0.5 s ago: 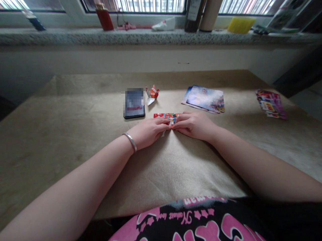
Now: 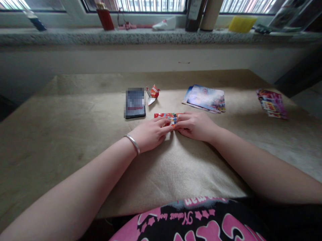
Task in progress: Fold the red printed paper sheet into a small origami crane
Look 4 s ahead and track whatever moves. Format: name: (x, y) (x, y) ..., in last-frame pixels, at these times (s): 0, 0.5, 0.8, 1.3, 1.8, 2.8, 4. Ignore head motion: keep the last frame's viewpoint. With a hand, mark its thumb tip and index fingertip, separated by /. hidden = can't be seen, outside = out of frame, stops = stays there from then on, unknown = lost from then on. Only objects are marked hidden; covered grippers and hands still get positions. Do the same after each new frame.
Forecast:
left hand: (165, 134)/(175, 129) (158, 131)/(165, 129) (155, 131)/(160, 132) (157, 129)/(160, 127) (162, 130)/(165, 124) (164, 133)/(174, 129) (150, 131)/(154, 136)
right hand: (179, 128)/(174, 131) (179, 129)/(175, 131) (181, 129)/(176, 132) (181, 128)/(175, 132) (177, 126)/(171, 119) (179, 127)/(172, 130) (198, 124)/(193, 128)

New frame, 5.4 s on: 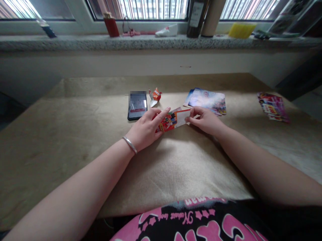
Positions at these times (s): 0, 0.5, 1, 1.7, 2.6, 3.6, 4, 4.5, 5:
red printed paper sheet: (174, 119) (175, 120) (173, 118) (174, 117) (174, 119) (174, 120) (175, 120) (180, 127) (180, 124)
left hand: (161, 130)/(169, 110) (160, 129)/(164, 123) (168, 129)/(168, 129) (171, 138)/(173, 134) (167, 133)/(176, 134) (168, 128)/(167, 114) (170, 132)/(173, 128) (173, 139)/(178, 137) (175, 137)/(177, 135)
right hand: (186, 120)/(189, 119) (189, 122)/(190, 121) (185, 122)/(185, 122) (183, 122)/(184, 107) (182, 122)/(182, 109) (184, 125)/(179, 119) (184, 123)/(177, 114) (185, 117)/(182, 118) (184, 120)/(184, 118)

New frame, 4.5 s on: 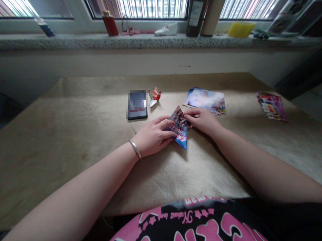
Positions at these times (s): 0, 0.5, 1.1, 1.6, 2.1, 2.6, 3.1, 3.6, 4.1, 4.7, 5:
red printed paper sheet: (179, 126) (179, 124) (178, 124) (178, 126) (177, 124) (174, 123) (176, 123) (175, 120) (173, 118) (170, 115) (170, 115)
left hand: (173, 138)/(177, 136) (174, 137)/(177, 134) (173, 136)/(176, 133) (173, 136)/(176, 133) (170, 133)/(174, 129) (167, 133)/(164, 122) (164, 133)/(169, 118) (167, 126)/(162, 117) (168, 121)/(164, 115) (165, 114)/(163, 114) (163, 111)/(162, 111)
right hand: (184, 116)/(181, 117) (184, 119)/(183, 118) (183, 120)/(182, 119) (184, 118)/(182, 116) (190, 129)/(181, 119) (187, 129)/(181, 121) (186, 127)/(181, 121) (185, 125)/(182, 119) (183, 124)/(180, 118) (185, 114)/(183, 110) (180, 118)/(179, 115)

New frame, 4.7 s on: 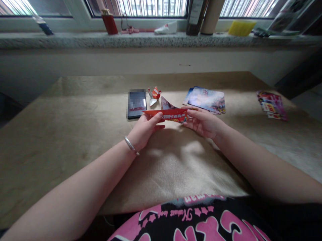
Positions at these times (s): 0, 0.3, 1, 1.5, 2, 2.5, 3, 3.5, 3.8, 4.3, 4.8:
left hand: (165, 113)/(163, 112) (162, 110)/(161, 110) (168, 115)/(162, 113) (164, 116)/(155, 108) (164, 116)/(161, 112) (163, 118)/(162, 116) (162, 114)/(161, 110) (164, 114)/(160, 116) (168, 115)/(164, 115) (168, 120)/(157, 102) (164, 126)/(169, 120)
right hand: (184, 113)/(183, 109) (180, 117)/(179, 114) (175, 123)/(174, 119) (179, 118)/(177, 119) (181, 115)/(182, 108) (181, 117)/(177, 119) (183, 113)/(186, 115) (180, 114)/(182, 116) (178, 114)/(180, 118) (180, 113)/(183, 114) (179, 116)/(177, 105)

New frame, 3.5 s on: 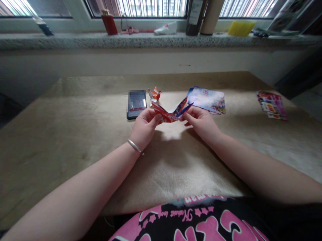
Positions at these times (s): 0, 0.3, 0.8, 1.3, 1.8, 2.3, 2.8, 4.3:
left hand: (164, 115)/(160, 116) (169, 116)/(164, 116) (168, 120)/(157, 103) (165, 126)/(169, 120) (169, 132)/(175, 116) (167, 133)/(171, 114) (167, 122)/(161, 110) (163, 117)/(157, 115)
right hand: (181, 114)/(183, 117) (178, 115)/(181, 118) (180, 113)/(184, 114) (179, 116)/(178, 105) (178, 118)/(177, 107) (179, 120)/(181, 106) (180, 118)/(179, 111) (182, 117)/(183, 113)

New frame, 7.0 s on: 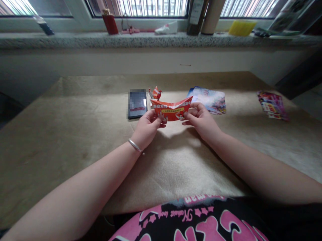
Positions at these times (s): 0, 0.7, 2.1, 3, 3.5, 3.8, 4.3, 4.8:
red printed paper sheet: (172, 112) (173, 119) (171, 116) (171, 117) (172, 119) (172, 121) (172, 122) (172, 124)
left hand: (165, 116)/(164, 114) (173, 119)/(170, 120) (177, 128)/(172, 119) (176, 125)/(174, 125) (173, 120)/(170, 122) (174, 121)/(169, 119) (173, 121)/(168, 120) (174, 122)/(168, 121)
right hand: (182, 113)/(187, 109) (177, 117)/(180, 118) (170, 128)/(174, 121) (173, 122)/(175, 123) (176, 119)/(176, 120) (175, 119)/(178, 121) (174, 120)/(176, 121) (174, 123)/(177, 121)

